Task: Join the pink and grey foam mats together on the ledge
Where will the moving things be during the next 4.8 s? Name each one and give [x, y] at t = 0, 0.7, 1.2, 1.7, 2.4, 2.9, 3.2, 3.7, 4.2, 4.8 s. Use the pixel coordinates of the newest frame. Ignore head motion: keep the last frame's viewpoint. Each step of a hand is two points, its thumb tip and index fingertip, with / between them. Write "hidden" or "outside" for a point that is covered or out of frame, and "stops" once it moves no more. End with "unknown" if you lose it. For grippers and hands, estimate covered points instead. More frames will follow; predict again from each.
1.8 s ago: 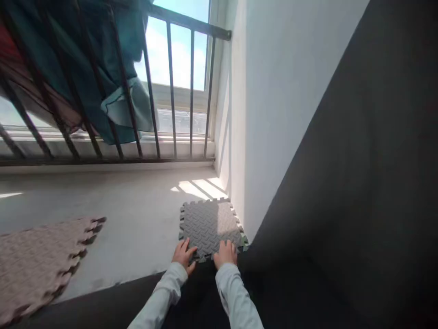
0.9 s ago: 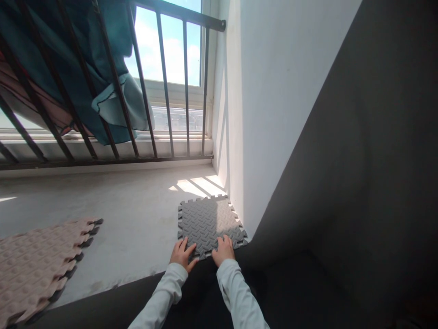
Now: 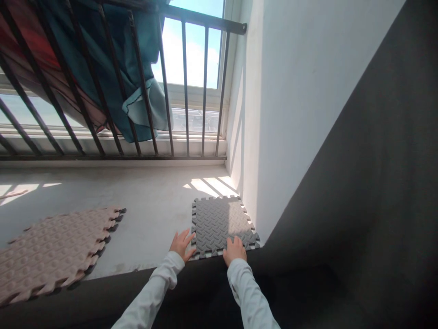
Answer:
pink foam puzzle mat: [56, 249] [28, 257] [56, 247] [153, 235] [154, 232] [156, 233] [156, 232] stops
left hand: [192, 249]/[194, 235] [82, 270]/[88, 259] [115, 244]/[118, 240] [191, 252]/[193, 243] [192, 249]/[194, 243] [193, 248]/[196, 244] [191, 250]/[196, 243] [180, 238]/[171, 227] [147, 237]/[134, 230] [188, 237]/[189, 226]

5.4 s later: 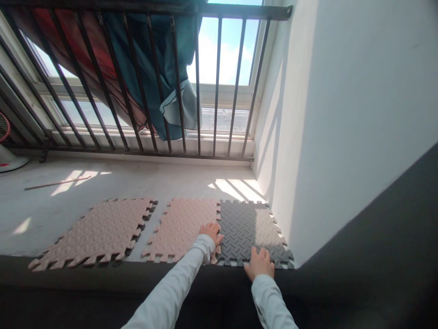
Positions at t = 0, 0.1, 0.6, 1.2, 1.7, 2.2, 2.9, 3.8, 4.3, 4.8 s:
left hand: [221, 236]/[221, 228] [222, 231]/[221, 222] [223, 227]/[221, 215] [221, 212]/[220, 205] [221, 213]/[220, 204] [220, 239]/[218, 219] [219, 265]/[221, 249] [211, 257]/[205, 244] [224, 256]/[223, 245] [220, 253]/[221, 253]

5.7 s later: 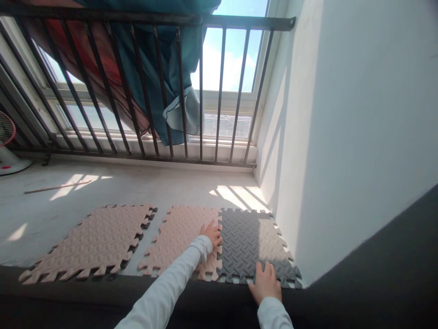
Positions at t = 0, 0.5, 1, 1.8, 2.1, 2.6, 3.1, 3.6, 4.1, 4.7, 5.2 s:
pink foam puzzle mat: [94, 240] [94, 240] [94, 240] [94, 240] [94, 240] [94, 240] [98, 239] [99, 239] [194, 222] [231, 226] [235, 218]
left hand: [221, 240]/[220, 240] [222, 226]/[222, 220] [224, 220]/[223, 219] [220, 246]/[220, 243] [222, 263]/[224, 252] [200, 270]/[205, 251] [117, 269]/[110, 272] [132, 244]/[129, 249] [229, 220]/[225, 223] [214, 256]/[213, 234] [212, 238]/[210, 226]
right hand: [256, 283]/[258, 264] [257, 284]/[257, 265] [258, 285]/[257, 266] [257, 283]/[257, 265] [255, 281]/[257, 264] [255, 279]/[259, 264] [254, 275]/[258, 264] [256, 281]/[257, 264] [257, 284]/[257, 265] [259, 273]/[258, 261] [261, 276]/[259, 259]

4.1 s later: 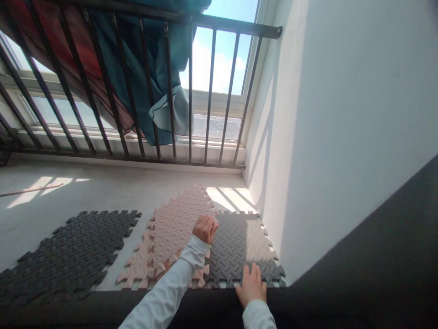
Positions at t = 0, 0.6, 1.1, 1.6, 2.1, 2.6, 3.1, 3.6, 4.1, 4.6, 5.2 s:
pink foam puzzle mat: [181, 228] [219, 229] [224, 220] [231, 201] [231, 200] stops
left hand: [217, 224]/[214, 226] [201, 261]/[201, 237] [200, 243]/[198, 230] [216, 218]/[211, 211] [216, 213]/[211, 206] [215, 213]/[210, 208] [216, 213]/[212, 206] [215, 213]/[213, 208] [215, 218]/[213, 209] [217, 224]/[214, 212] [217, 224]/[214, 212]
right hand: [244, 287]/[244, 267] [246, 275]/[245, 263] [248, 278]/[247, 260] [246, 280]/[246, 263] [252, 237]/[254, 227] [248, 221]/[253, 215] [248, 220]/[253, 213] [247, 220]/[251, 212] [246, 219]/[247, 213] [241, 218]/[237, 214] [233, 217]/[228, 211]

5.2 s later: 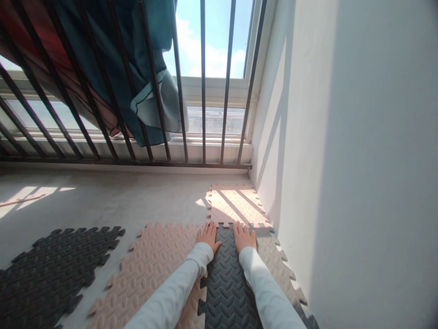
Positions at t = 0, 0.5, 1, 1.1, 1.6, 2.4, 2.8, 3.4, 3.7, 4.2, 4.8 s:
left hand: [218, 242]/[215, 225] [218, 243]/[215, 225] [219, 244]/[220, 225] [219, 243]/[219, 225] [219, 244]/[220, 225] [221, 245]/[221, 226] [221, 245]/[220, 226] [221, 245]/[224, 225] [223, 247]/[226, 226] [232, 247]/[232, 224] [238, 248]/[235, 226]
right hand: [239, 233]/[231, 224] [231, 233]/[226, 226] [228, 234]/[224, 224] [228, 234]/[224, 224] [226, 237]/[225, 224] [234, 241]/[234, 222] [246, 238]/[243, 223] [252, 235]/[252, 224] [249, 237]/[251, 224] [245, 237]/[248, 225] [241, 235]/[247, 225]

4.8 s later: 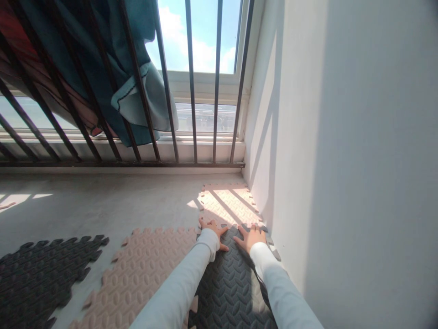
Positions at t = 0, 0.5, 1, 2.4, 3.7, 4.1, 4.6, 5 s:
dark grey foam puzzle mat: [30, 285] [30, 285] [30, 285] [30, 285] [30, 285] [30, 285] [3, 285] [134, 211]
left hand: [231, 251]/[228, 227] [230, 253]/[227, 227] [230, 253]/[227, 227] [228, 255]/[227, 225] outside/[60, 299] outside outside [136, 218]/[143, 208]
right hand: [234, 237]/[241, 226] [234, 238]/[241, 225] [244, 238]/[250, 225] [234, 234]/[243, 223] [234, 262]/[238, 245] [190, 292]/[192, 267] [203, 298]/[202, 273] [207, 296]/[207, 270]

